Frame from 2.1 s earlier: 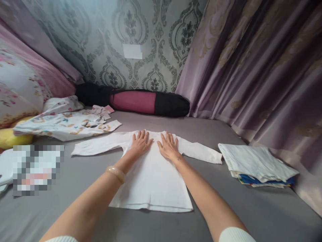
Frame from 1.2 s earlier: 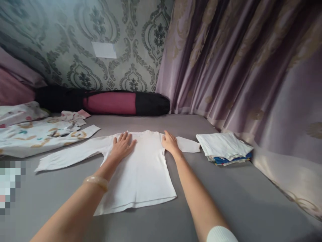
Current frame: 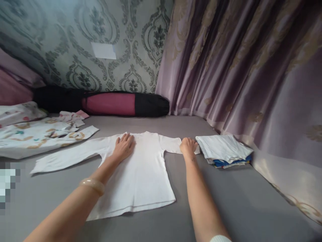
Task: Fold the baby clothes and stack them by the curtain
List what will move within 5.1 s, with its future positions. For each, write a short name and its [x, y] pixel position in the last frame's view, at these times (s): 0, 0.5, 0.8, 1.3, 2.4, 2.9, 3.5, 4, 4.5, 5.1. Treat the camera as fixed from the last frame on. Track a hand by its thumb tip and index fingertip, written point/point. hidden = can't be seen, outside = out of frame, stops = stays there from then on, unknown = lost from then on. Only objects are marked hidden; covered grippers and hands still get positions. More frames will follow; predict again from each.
left hand: [134, 142]/[133, 137] [160, 147]/[161, 140] [163, 150]/[161, 140] [164, 151]/[160, 138] [123, 140]/[122, 140] [121, 140]/[123, 138] [123, 141]/[122, 135] [122, 144]/[125, 142] [121, 145]/[126, 143] [131, 149]/[131, 143]
right hand: [186, 143]/[183, 143] [190, 145]/[187, 144] [186, 138]/[184, 139] [180, 130]/[180, 130] [148, 129]/[148, 128] [132, 135]/[134, 136] [125, 143]/[123, 144] [139, 143]/[146, 136] [147, 141]/[155, 135] unknown

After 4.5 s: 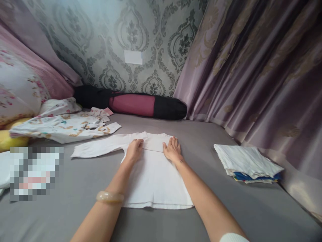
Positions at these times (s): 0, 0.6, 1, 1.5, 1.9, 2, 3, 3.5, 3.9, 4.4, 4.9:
left hand: [141, 144]/[145, 142] [149, 148]/[149, 143] [149, 148]/[149, 144] [139, 140]/[141, 138] [133, 137]/[135, 136] [132, 136]/[133, 136] [89, 143]/[83, 144] [89, 150]/[76, 149] unknown

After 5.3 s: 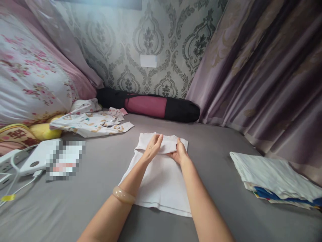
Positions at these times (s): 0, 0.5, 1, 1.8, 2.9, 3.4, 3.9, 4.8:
left hand: [162, 136]/[162, 137] [139, 142]/[141, 135] [141, 147]/[146, 141] [160, 144]/[159, 138] [159, 144]/[154, 136] [158, 142]/[154, 139] [155, 142]/[151, 135] [161, 143]/[158, 135]
right hand: [177, 138]/[168, 139] [172, 146]/[172, 140] [179, 145]/[178, 137] [162, 145]/[162, 138] [165, 146]/[168, 139] [168, 143]/[167, 140] [172, 145]/[175, 136] [167, 144]/[171, 137]

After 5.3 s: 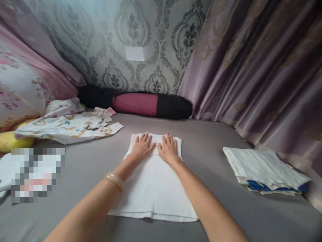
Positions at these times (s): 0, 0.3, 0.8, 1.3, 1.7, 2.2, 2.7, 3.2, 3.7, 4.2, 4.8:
left hand: [155, 144]/[151, 136] [155, 144]/[152, 137] [153, 146]/[154, 139] [149, 165]/[151, 153] [148, 167]/[151, 155] [150, 193]/[155, 172] [124, 165]/[122, 161] [123, 164]/[120, 167] [122, 165]/[121, 166] [125, 168]/[127, 161] [125, 170]/[126, 168]
right hand: [160, 144]/[163, 136] [158, 145]/[161, 136] [155, 146]/[156, 138] [157, 166]/[154, 154] [158, 168]/[155, 156] [158, 191]/[154, 173] [175, 178]/[176, 164] [187, 164]/[186, 166] [186, 164]/[185, 167] [183, 166]/[183, 167] [185, 166]/[183, 166]

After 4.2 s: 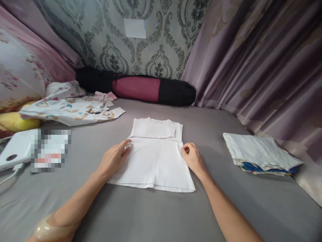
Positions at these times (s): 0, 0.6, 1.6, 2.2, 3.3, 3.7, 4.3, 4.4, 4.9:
white long-sleeved baby shirt: [156, 153] [156, 153] [156, 158] [156, 144] [158, 135] [159, 133] stops
left hand: [130, 148]/[131, 143] [129, 150]/[130, 149] [116, 182]/[124, 172] [126, 147]/[127, 150] [135, 125]/[135, 128] [137, 121]/[137, 124] [138, 120]/[138, 123] [138, 120]/[137, 123] [136, 122]/[136, 120]
right hand: [184, 148]/[183, 150] [186, 148]/[184, 149] [200, 197]/[188, 184] [190, 156]/[187, 155] [183, 130]/[184, 132] [182, 126]/[183, 128] [183, 125]/[184, 127] [183, 125]/[184, 127] [185, 128]/[185, 128]

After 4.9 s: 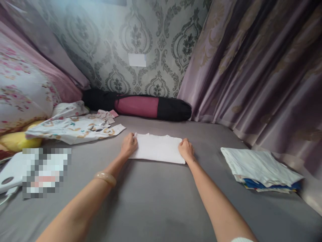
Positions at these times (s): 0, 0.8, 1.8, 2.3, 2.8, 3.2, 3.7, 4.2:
left hand: [135, 138]/[135, 136] [156, 144]/[156, 138] [151, 143]/[146, 138] [147, 143]/[143, 139] [145, 142]/[139, 137] [142, 142]/[138, 136] [142, 142]/[139, 136] [145, 143]/[143, 138]
right hand: [183, 143]/[183, 143] [158, 145]/[158, 137] [162, 144]/[169, 138] [166, 146]/[169, 140] [171, 144]/[176, 140] [174, 145]/[180, 140] [174, 144]/[179, 140] unknown

